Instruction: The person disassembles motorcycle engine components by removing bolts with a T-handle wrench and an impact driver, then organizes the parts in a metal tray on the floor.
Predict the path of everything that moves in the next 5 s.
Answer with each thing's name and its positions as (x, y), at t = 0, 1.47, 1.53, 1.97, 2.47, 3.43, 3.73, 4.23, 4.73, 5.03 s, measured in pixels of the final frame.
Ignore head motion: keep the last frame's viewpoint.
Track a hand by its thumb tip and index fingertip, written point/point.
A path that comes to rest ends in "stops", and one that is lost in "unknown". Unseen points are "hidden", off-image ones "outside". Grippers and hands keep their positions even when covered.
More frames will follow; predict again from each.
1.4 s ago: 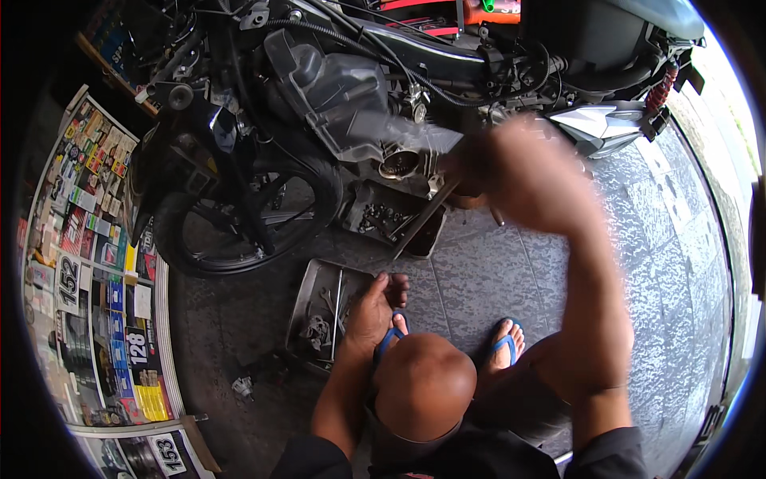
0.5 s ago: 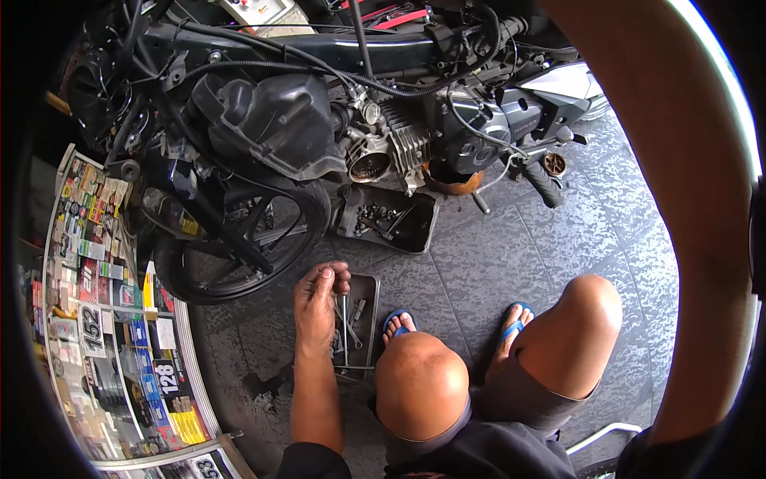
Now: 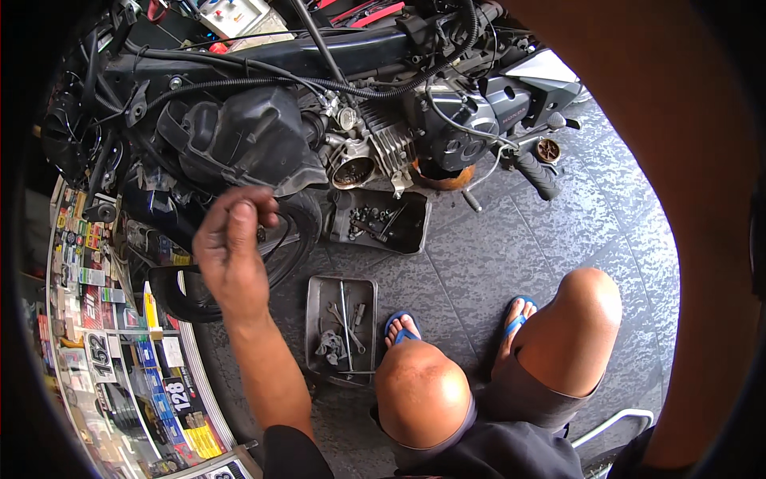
T-handle wrench: (311, 30) (332, 48) (328, 52) (329, 74) hidden hidden hidden hidden (342, 83) (338, 70)
left hand: (242, 201)/(263, 192) outside outside outside (324, 9)/(320, 25) (337, 0)/(336, 17) (324, 8)/(306, 22) (326, 5)/(314, 21) (330, 4)/(318, 23) (299, 7)/(295, 5)

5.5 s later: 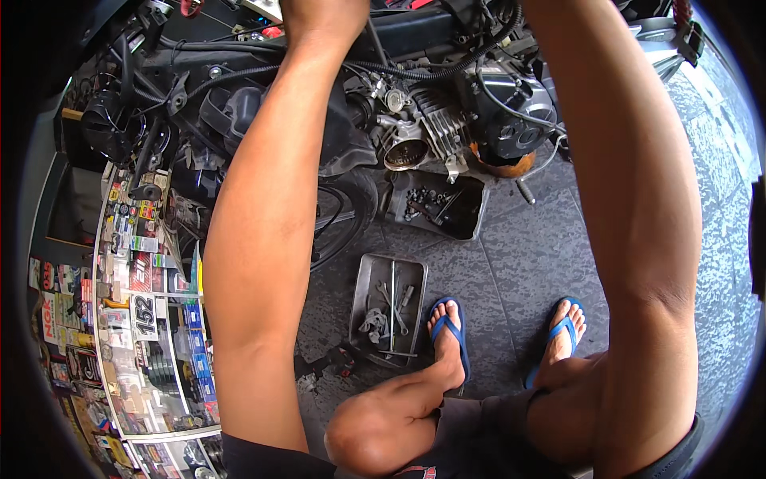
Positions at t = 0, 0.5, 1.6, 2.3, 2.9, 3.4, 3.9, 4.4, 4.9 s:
T-handle wrench: (376, 41) hidden (368, 307) (335, 328) stops
motorcycle front wheel with fender: (326, 218) (326, 218) (326, 218) (326, 218) (312, 214) (302, 251) (286, 266) stops
right hand: outside (447, 146)/(451, 142) (419, 91)/(428, 76) (427, 85)/(436, 72) (450, 215)/(447, 201) (459, 233)/(456, 222) (509, 246)/(510, 238) (499, 263)/(501, 256) (492, 269)/(494, 264)

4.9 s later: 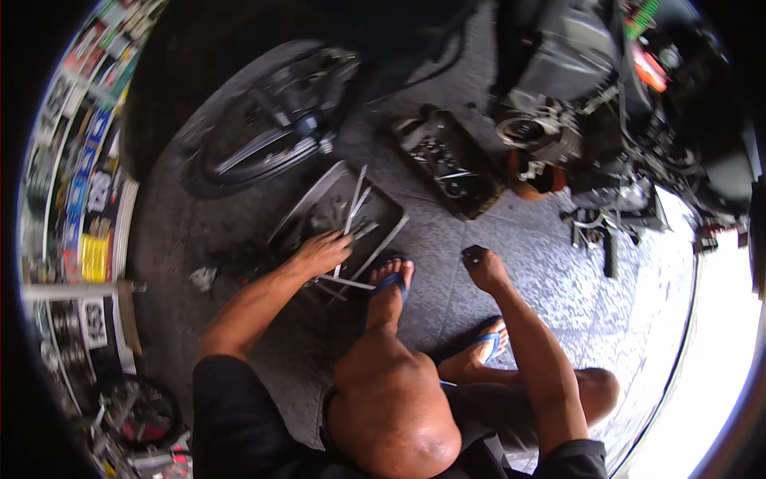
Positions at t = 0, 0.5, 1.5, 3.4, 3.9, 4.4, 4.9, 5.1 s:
cordless impact driver: (225, 266) (225, 266) (220, 252) (469, 277) (502, 239) (496, 212) (478, 217) (466, 221)
steel socket bit: hidden hidden hidden hidden (511, 171) (503, 150) (487, 144) (488, 147)
left hand: (340, 256)/(341, 252) (317, 238)/(307, 225) (235, 265)/(210, 227) (436, 224)/(434, 219) (517, 158)/(522, 174) (517, 141)/(511, 154) (432, 178)/(411, 163) (430, 210)/(427, 182)
right hand: (466, 257)/(466, 253) (472, 266)/(472, 263) (400, 270)/(407, 250) (449, 298)/(454, 278) (473, 236)/(480, 224) (461, 202)/(475, 191) (443, 202)/(463, 187) (442, 200)/(492, 186)

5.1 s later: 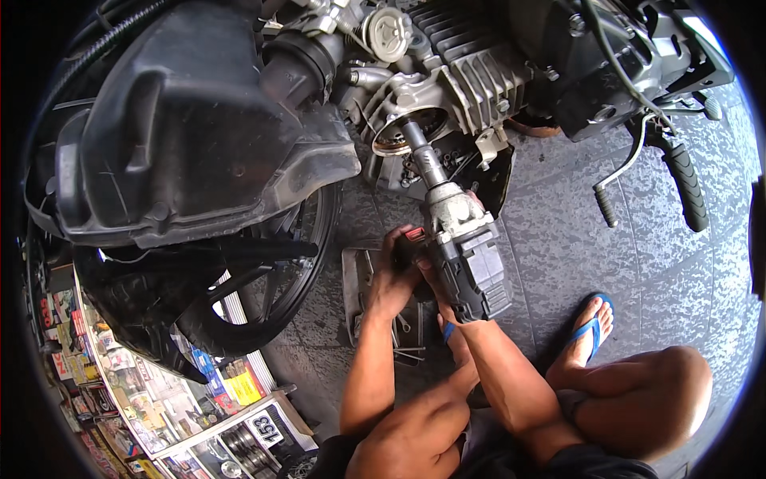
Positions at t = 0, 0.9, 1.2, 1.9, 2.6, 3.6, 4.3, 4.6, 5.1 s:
cordless impact driver: (464, 254) (473, 270) (476, 266) (487, 290) (471, 285) (401, 310) (389, 312) (383, 322) (353, 354)
rectangular metal tool tray: (382, 302) (382, 302) (382, 302) (382, 302) (382, 302) (382, 302) (390, 294) (378, 317) (347, 362)
steel socket bit: (424, 157) (436, 168) (439, 166) (460, 201) hidden hidden hidden hidden hidden
left hand: (428, 257)/(412, 225) (430, 253)/(419, 229) (418, 157)/(439, 162) (440, 164)/(467, 182) (408, 228)/(403, 232) (401, 337)/(377, 305) (363, 336)/(346, 346) (360, 355)/(356, 360) (414, 376)/(408, 373)
right hand: (411, 263)/(461, 200) (424, 261)/(460, 210) (441, 249)/(466, 208) (460, 268)/(491, 233) (447, 303)/(447, 279) (381, 293)/(382, 290) (421, 295)/(429, 293) (442, 284)/(448, 282) (523, 393)/(516, 390)

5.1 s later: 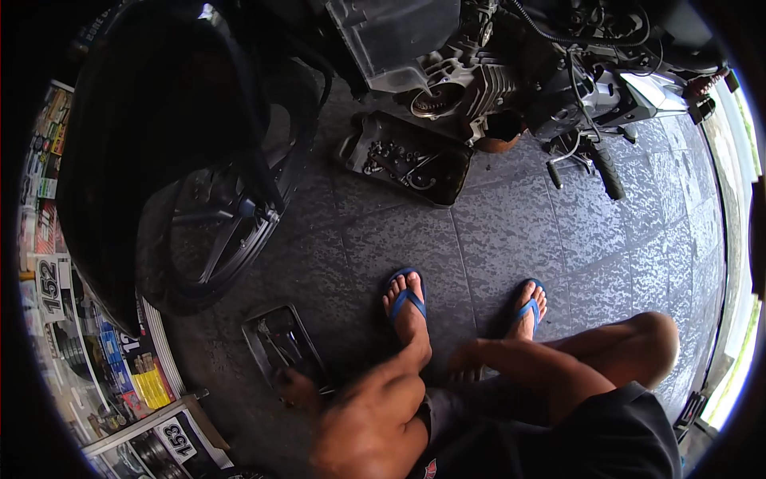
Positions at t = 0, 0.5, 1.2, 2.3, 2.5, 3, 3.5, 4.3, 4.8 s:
left hand: (357, 368)/(350, 367) (390, 265)/(388, 260) (430, 417)/(435, 385) (293, 349)/(282, 351) (281, 355)/(274, 357) (289, 371)/(285, 368) (290, 384)/(286, 376) (408, 140)/(366, 112) (447, 99)/(403, 71)
right hand: (469, 381)/(460, 380) (445, 402)/(439, 392) (599, 288)/(600, 280) (516, 266)/(511, 258) (528, 258)/(524, 250) (496, 294)/(491, 280) (484, 310)/(486, 290) (491, 284)/(486, 269) (491, 268)/(483, 263)

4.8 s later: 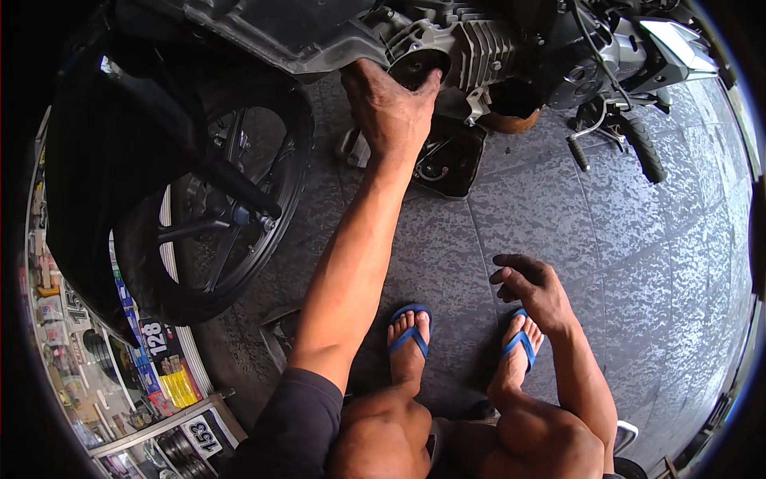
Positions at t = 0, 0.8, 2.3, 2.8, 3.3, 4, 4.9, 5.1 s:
cordless impact driver: hidden (291, 337) (294, 365) (310, 349) (313, 351) (245, 389) stops
left hand: (436, 72)/(375, 48) (402, 200)/(357, 163) (324, 345)/(320, 343) (330, 328)/(322, 333) (334, 328)/(325, 332) (251, 368)/(259, 372) (314, 338)/(312, 340) (316, 329)/(312, 332)
right hand: (506, 269)/(500, 262) (508, 266)/(501, 261) (527, 313)/(525, 300) (539, 328)/(534, 314) (563, 316)/(558, 304) (560, 329)/(553, 316) (550, 352)/(543, 338) (562, 357)/(556, 341)

